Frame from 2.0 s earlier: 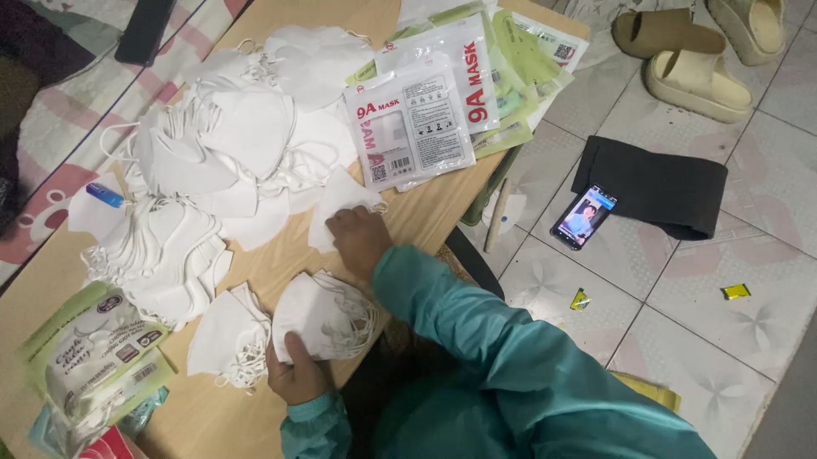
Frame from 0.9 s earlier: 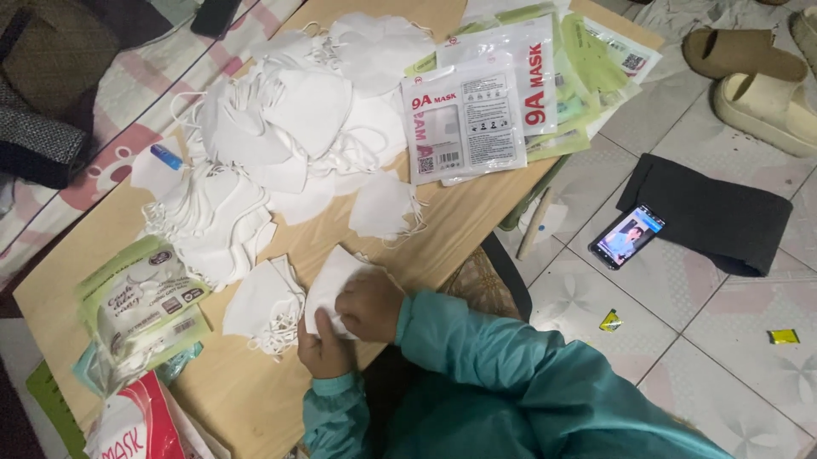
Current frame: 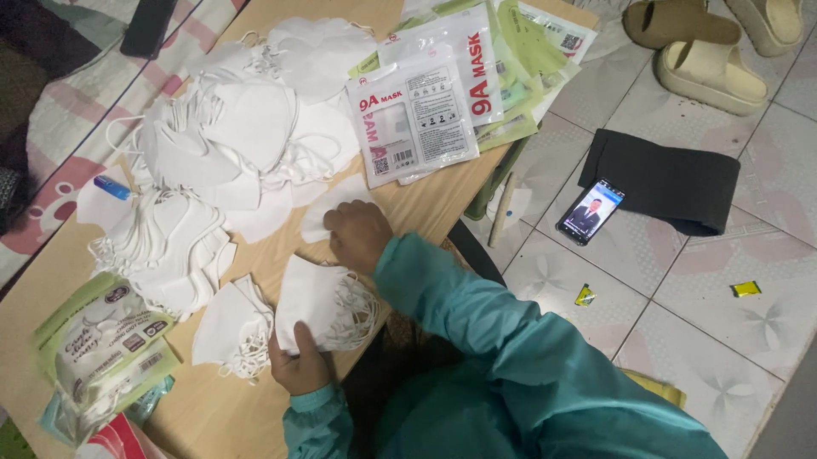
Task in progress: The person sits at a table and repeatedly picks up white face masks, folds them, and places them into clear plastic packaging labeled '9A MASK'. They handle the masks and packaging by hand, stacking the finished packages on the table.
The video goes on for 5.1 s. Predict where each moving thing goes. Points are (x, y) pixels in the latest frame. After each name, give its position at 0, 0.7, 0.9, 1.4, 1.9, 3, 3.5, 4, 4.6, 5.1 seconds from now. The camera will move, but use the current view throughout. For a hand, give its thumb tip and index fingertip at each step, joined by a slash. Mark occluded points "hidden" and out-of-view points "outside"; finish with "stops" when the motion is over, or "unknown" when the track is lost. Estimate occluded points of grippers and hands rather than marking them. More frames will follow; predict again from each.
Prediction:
left hand: (297, 326)/(284, 317) (293, 327)/(291, 316) (293, 327)/(289, 318) (289, 327)/(294, 318) (286, 335)/(279, 324) (301, 318)/(298, 299) (292, 320)/(289, 302) (301, 315)/(258, 313) (293, 317)/(297, 303) (299, 312)/(263, 305)
right hand: (337, 232)/(335, 230) (316, 274)/(321, 280) (349, 240)/(348, 227) (321, 276)/(318, 272) (328, 353)/(314, 304) (355, 230)/(355, 209) (336, 243)/(331, 240) (324, 264)/(323, 248) (338, 272)/(342, 264) (329, 247)/(327, 229)

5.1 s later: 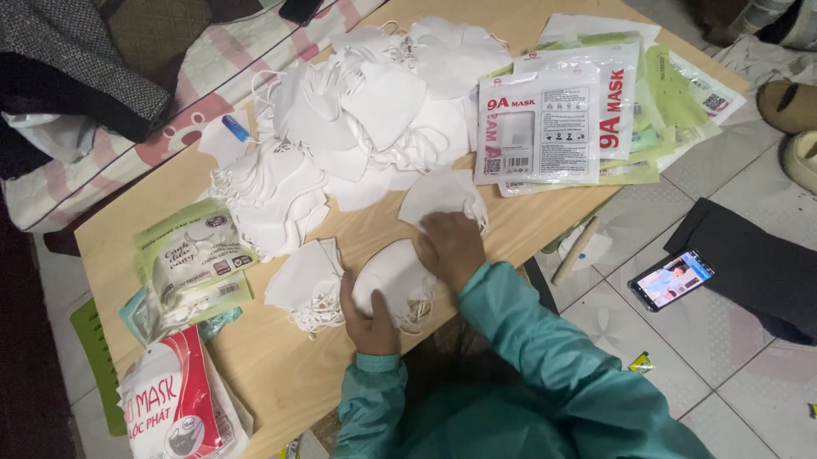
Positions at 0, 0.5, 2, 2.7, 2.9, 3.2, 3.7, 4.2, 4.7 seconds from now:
left hand: (373, 290)/(343, 273) (372, 292)/(369, 282) (377, 290)/(355, 274) (372, 292)/(375, 281) (382, 292)/(369, 281) (380, 293)/(369, 277) (376, 291)/(379, 282) (382, 292)/(361, 275) (372, 293)/(380, 281)
right hand: (417, 238)/(418, 221) (422, 249)/(426, 240) (420, 253)/(420, 245) (417, 267)/(419, 263) (394, 316)/(402, 310) (429, 236)/(433, 219) (417, 264)/(423, 260) (431, 245)/(432, 229) (414, 277)/(418, 276)

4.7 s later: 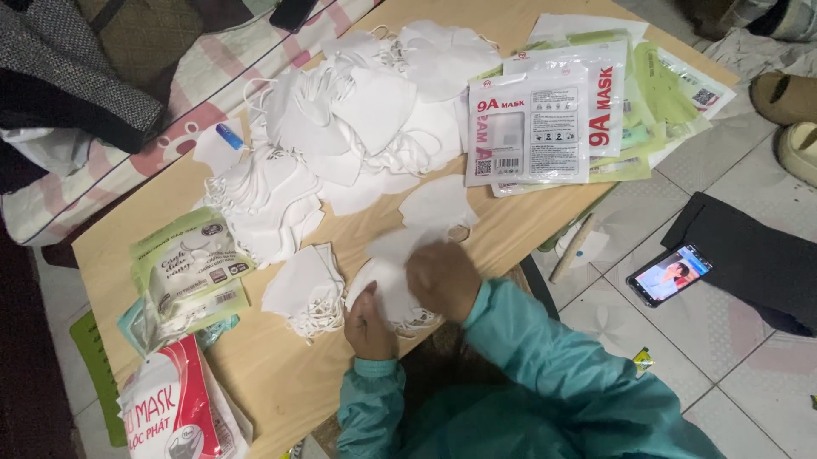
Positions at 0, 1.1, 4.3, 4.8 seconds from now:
right hand: (408, 279)/(412, 278) (433, 224)/(436, 222) (406, 310)/(394, 269) (414, 304)/(402, 267)

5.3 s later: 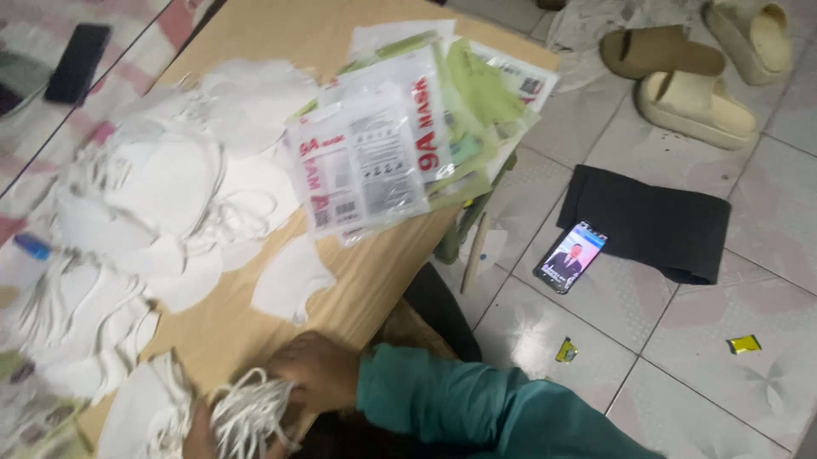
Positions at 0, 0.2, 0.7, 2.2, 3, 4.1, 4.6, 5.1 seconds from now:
left hand: (281, 417)/(226, 389) (264, 402)/(243, 369) (195, 420)/(237, 384) (186, 429)/(217, 384) (203, 425)/(221, 393) (221, 428)/(232, 398) (226, 432)/(239, 400) (220, 423)/(231, 392)
right hand: (263, 400)/(266, 388) (276, 393)/(281, 390) (284, 354)/(264, 356) (285, 390)/(265, 368) (284, 368)/(260, 365) (295, 360)/(269, 358) (284, 369)/(262, 359) (290, 368)/(268, 353)

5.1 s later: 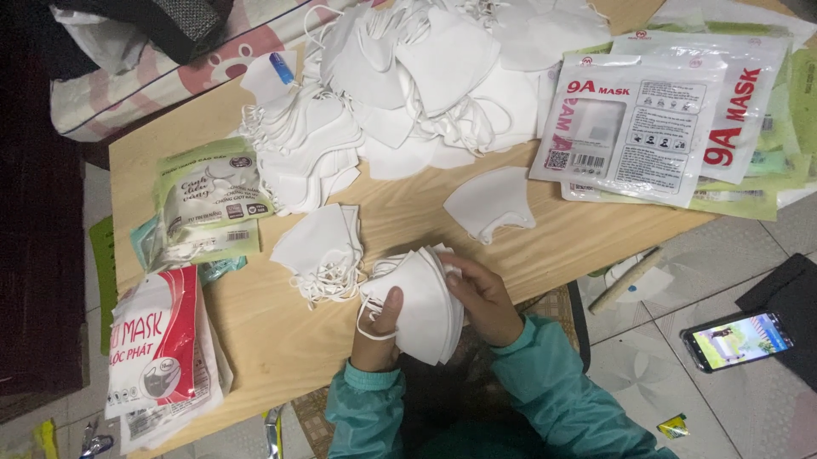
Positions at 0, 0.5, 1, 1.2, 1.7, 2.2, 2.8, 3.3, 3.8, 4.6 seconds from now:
stack of white face masks: (417, 302) (418, 301) (417, 302) (415, 301) (413, 295) (412, 290) (407, 296) (406, 300) (370, 313) (500, 213)
clear 9A MASK bag: (622, 129) (622, 129) (622, 129) (622, 129) (622, 129) (633, 122) (622, 111) (566, 136) (440, 237) (439, 233)
left hand: (396, 286)/(402, 268) (396, 288)/(403, 270) (396, 290)/(401, 274) (392, 289)/(398, 273) (420, 309)/(395, 270) (415, 314)/(417, 302) (406, 303)/(388, 264) (404, 309)/(403, 289) (368, 322)/(353, 287) (478, 295)/(449, 248)
right hand: (457, 277)/(443, 254) (457, 285)/(445, 263) (452, 297)/(441, 267) (454, 299)/(443, 270) (436, 294)/(432, 253) (606, 194)/(602, 173) (624, 179)/(618, 164) (573, 199)/(573, 194) (420, 311)/(389, 286) (510, 216)/(508, 201)

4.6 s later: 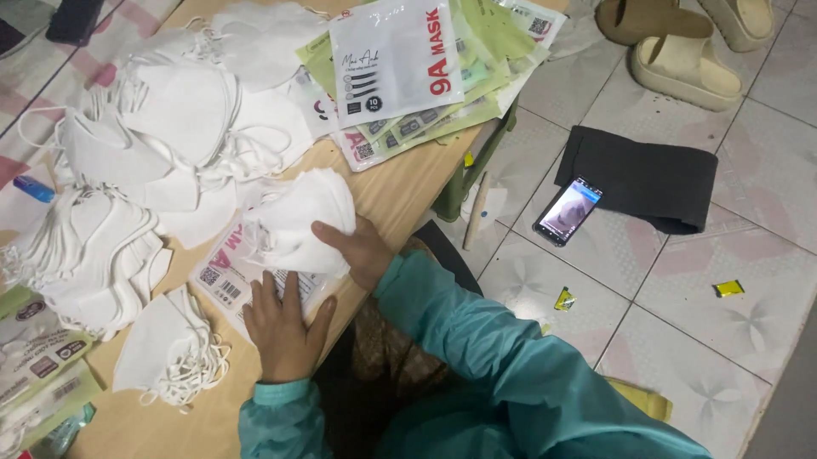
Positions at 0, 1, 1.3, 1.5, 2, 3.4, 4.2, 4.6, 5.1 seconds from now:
stack of white face masks: (304, 223) (338, 209) (332, 213) (307, 238) (287, 251) (308, 251) hidden hidden hidden
clear 9A MASK bag: (262, 270) (253, 268) (256, 285) (259, 280) (263, 280) (304, 260) outside outside outside
left hand: (335, 301)/(293, 275) (321, 259)/(281, 229) (315, 273)/(302, 261) (308, 273)/(303, 269) (257, 289)/(264, 291) (330, 310)/(310, 304) outside outside (146, 350)/(96, 365)
right hand: (306, 223)/(311, 208) (351, 206)/(351, 187) (339, 206)/(337, 191) (313, 231)/(312, 222) (308, 253)/(312, 228) (333, 275)/(325, 263) (296, 295)/(293, 296) stops

